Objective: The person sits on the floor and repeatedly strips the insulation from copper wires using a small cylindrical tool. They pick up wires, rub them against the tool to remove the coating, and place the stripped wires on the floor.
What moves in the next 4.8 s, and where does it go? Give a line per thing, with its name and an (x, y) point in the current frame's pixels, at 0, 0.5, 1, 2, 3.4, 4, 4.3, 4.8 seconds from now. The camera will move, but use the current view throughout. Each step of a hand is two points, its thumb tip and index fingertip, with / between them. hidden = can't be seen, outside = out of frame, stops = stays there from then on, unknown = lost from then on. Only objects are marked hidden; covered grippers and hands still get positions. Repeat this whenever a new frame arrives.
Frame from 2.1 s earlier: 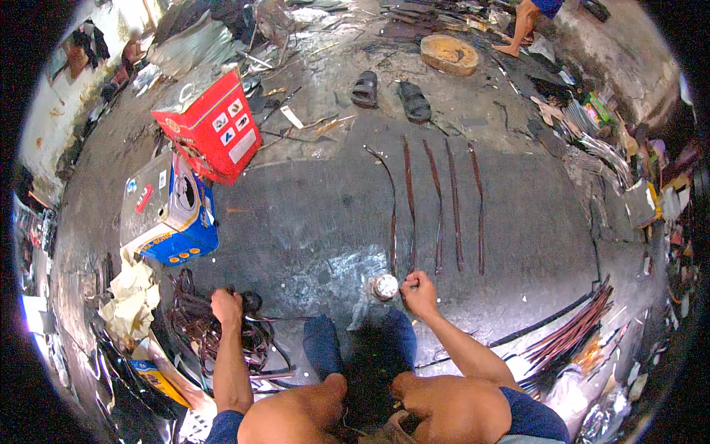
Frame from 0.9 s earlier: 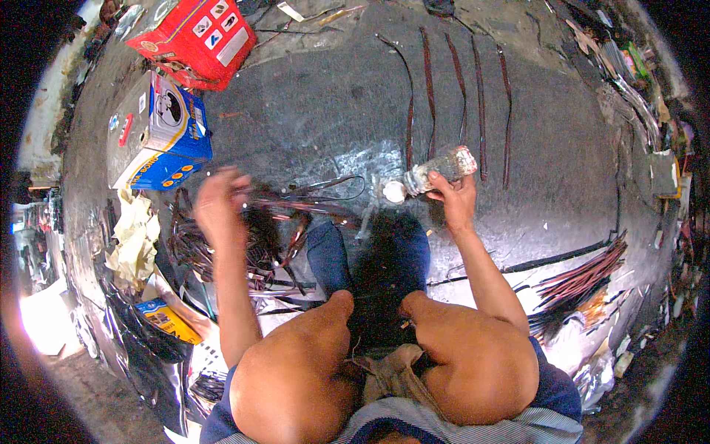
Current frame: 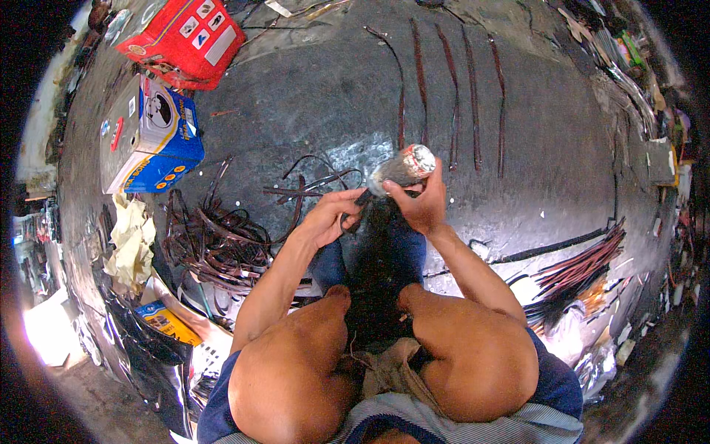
small clear plastic bottle: (402, 169) (417, 166) (393, 179) (397, 180) (394, 184) (416, 166) (421, 160) (448, 168)
dark brown strip: (327, 183) (324, 186) (358, 186) (454, 162) (532, 112) stops
dark brown strip: hidden hidden hidden hidden (305, 182) (311, 171) (306, 187) (318, 187)
left hand: (359, 209)/(370, 193) (375, 184)/(376, 185) (372, 193)/(368, 142) (401, 195)/(393, 164) (261, 185)/(260, 181) (309, 168)/(301, 146) (358, 195)/(362, 182) (373, 196)/(374, 186)
right hand: (388, 181)/(415, 157) (404, 177)/(427, 156) (388, 192)/(404, 164) (609, 136)/(598, 109) (409, 199)/(421, 169) (418, 166)/(438, 157) (406, 169)/(438, 145) (437, 173)/(466, 155)

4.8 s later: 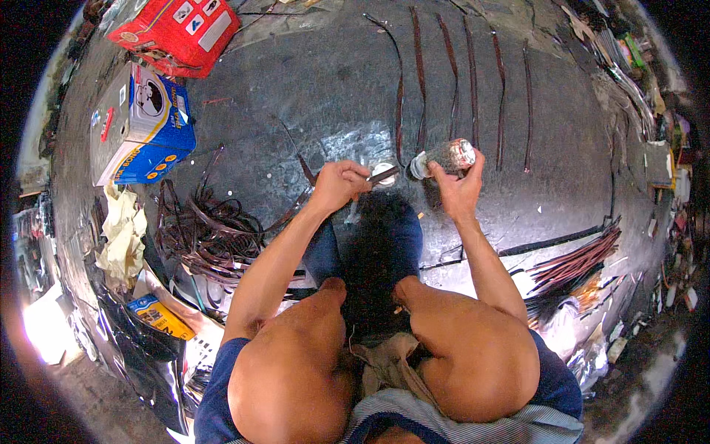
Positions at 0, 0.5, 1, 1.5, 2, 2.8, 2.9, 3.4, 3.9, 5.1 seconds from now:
small clear plastic bottle: (444, 159) (389, 166) (375, 161) (370, 163) (386, 165) (382, 166) (375, 164) (376, 165) (410, 156) (448, 157)
dark brown strip: (311, 178) (309, 179) (303, 185) (300, 186) (335, 182) (593, 38) (598, 38) (566, 109) stops
dark brown strip: hidden hidden hidden hidden hidden hidden hidden hidden (312, 192) (286, 219)
left hand: (367, 187)/(368, 177) (372, 179)/(372, 154) (393, 184)/(379, 154) (388, 182)/(375, 155) (393, 178)/(384, 156) (395, 181)/(384, 152) (387, 182)/(376, 152) (369, 185)/(376, 157) (309, 200)/(303, 191) (365, 189)/(374, 183)
right hand: (432, 164)/(462, 146) (379, 182)/(400, 151) (398, 172)/(397, 166) (396, 176)/(402, 162) (422, 163)/(432, 151) unknown

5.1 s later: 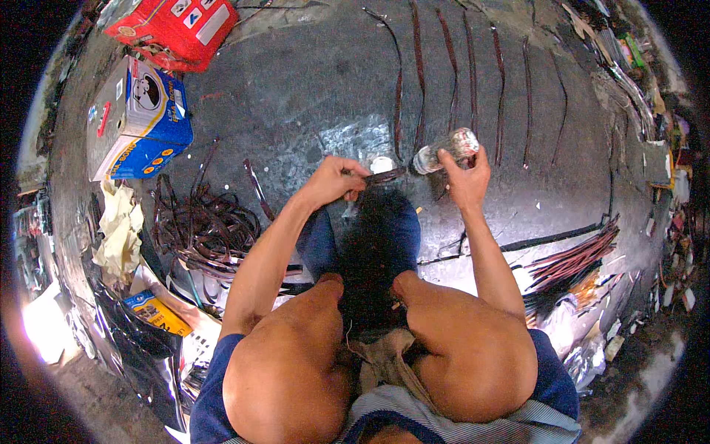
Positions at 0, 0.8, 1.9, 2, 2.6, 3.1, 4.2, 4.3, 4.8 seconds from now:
small clear plastic bottle: (447, 151) (384, 164) (389, 167) (389, 167) (389, 167) (394, 150) (398, 159) (388, 163) (392, 163)
dark brown strip: (283, 213) (293, 207) outside outside (333, 79) stops
dark brown strip: hidden hidden hidden hidden (226, 157) (241, 169) (283, 201) (284, 200) (289, 203)
left hand: (363, 183)/(372, 177) (389, 181)/(385, 147) (344, 169)/(343, 135) (321, 157)/(315, 127) (217, 165)/(211, 159) (246, 164)/(244, 161) (365, 171)/(363, 172) (365, 171)/(365, 163) (393, 178)/(387, 148)
right hand: (444, 150)/(460, 146) (393, 170)/(399, 149) unknown

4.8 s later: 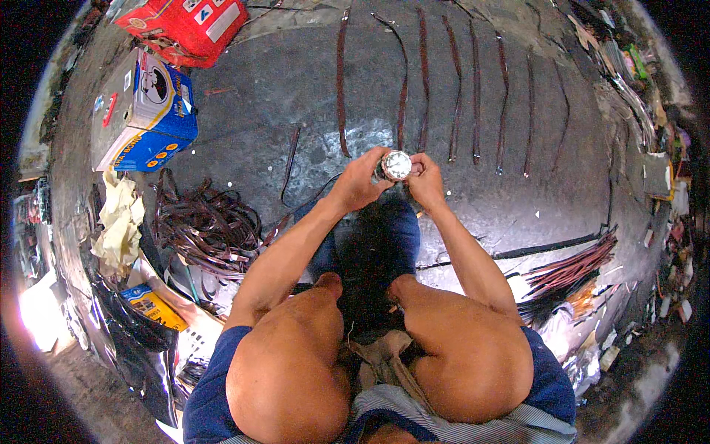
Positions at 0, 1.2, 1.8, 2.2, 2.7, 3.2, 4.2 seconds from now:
small clear plastic bottle: (395, 166) (396, 167) (396, 167) (403, 168) (411, 156) (443, 163) (391, 166)
dark brown strip: (291, 203) outside (278, 80) stops
dark brown strip: hidden hidden (212, 188) (245, 196) (301, 196) (298, 192) (309, 196)
left hand: (396, 181)/(390, 152) (270, 161)/(258, 143) (192, 202)/(193, 200) (231, 186)/(229, 178) (359, 190)/(364, 180) (367, 183)/(368, 177) (392, 184)/(387, 151)
right hand: (402, 173)/(409, 159) outside (406, 120)/(405, 112) (390, 186)/(402, 159) (399, 166)/(425, 143) (430, 168)/(454, 158) (401, 172)/(407, 150)

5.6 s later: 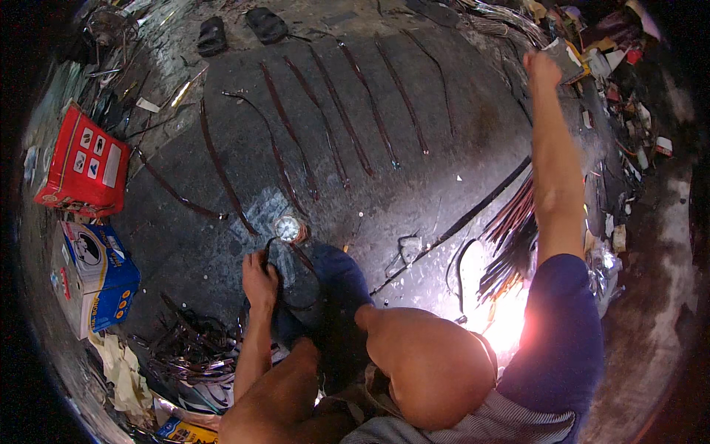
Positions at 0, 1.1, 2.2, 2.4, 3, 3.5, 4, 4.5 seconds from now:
small clear plastic bottle: (288, 230) (288, 230) (288, 230) (293, 230) (297, 214) (302, 215) (295, 230) (296, 228)
dark brown strip: (517, 94) (480, 84) stops
dark brown strip: (300, 261) (254, 310) (235, 290) (238, 291) (247, 284) (248, 286) (260, 276) (296, 235)
left hand: (277, 264)/(270, 249) (229, 320)/(228, 318) (289, 271)/(289, 266) (270, 252)/(272, 246) (288, 251)/(292, 234) (293, 231)/(294, 233) (318, 237)/(302, 207) (319, 232)/(304, 209)
right hand: (540, 62)/(546, 68) (278, 316)/(287, 315) (329, 251)/(334, 235) (306, 237)/(309, 208) (306, 218)/(324, 186) (311, 222)/(321, 192) (320, 227)/(317, 207) (337, 198)/(339, 185)

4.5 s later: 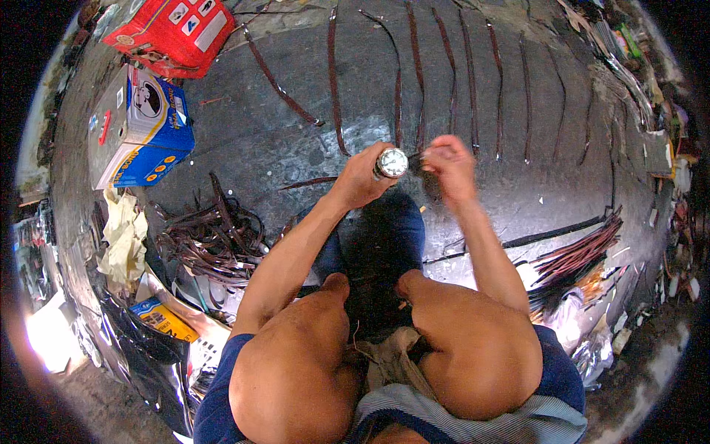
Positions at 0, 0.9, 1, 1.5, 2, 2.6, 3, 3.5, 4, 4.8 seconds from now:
small clear plastic bottle: (390, 163) (384, 165) (384, 165) (384, 165) (391, 164) (403, 157) (444, 152) (385, 161) stops
dark brown strip: (361, 172) (478, 112) (489, 107) (536, 87) stops
dark brown strip: hidden (328, 191) (311, 208) (220, 192) (311, 182) (309, 180) (310, 173) (302, 165) (305, 165) (559, 122)
left hand: (399, 178)/(394, 149) (346, 200)/(340, 171) (325, 213)/(318, 190) (216, 192)/(212, 196) (326, 178)/(328, 166) (361, 195)/(373, 177) (370, 182)/(375, 179) (370, 174)/(372, 152) (393, 179)/(386, 146) (390, 176)/(385, 149)
right hand: (430, 153)/(436, 143) (634, 38)/(635, 37) (612, 68)/(610, 62) (508, 155)/(509, 152) (389, 178)/(400, 147) (391, 169)/(419, 140) (432, 158)/(460, 140) (381, 176)/(395, 145) (399, 166)/(404, 158) unknown

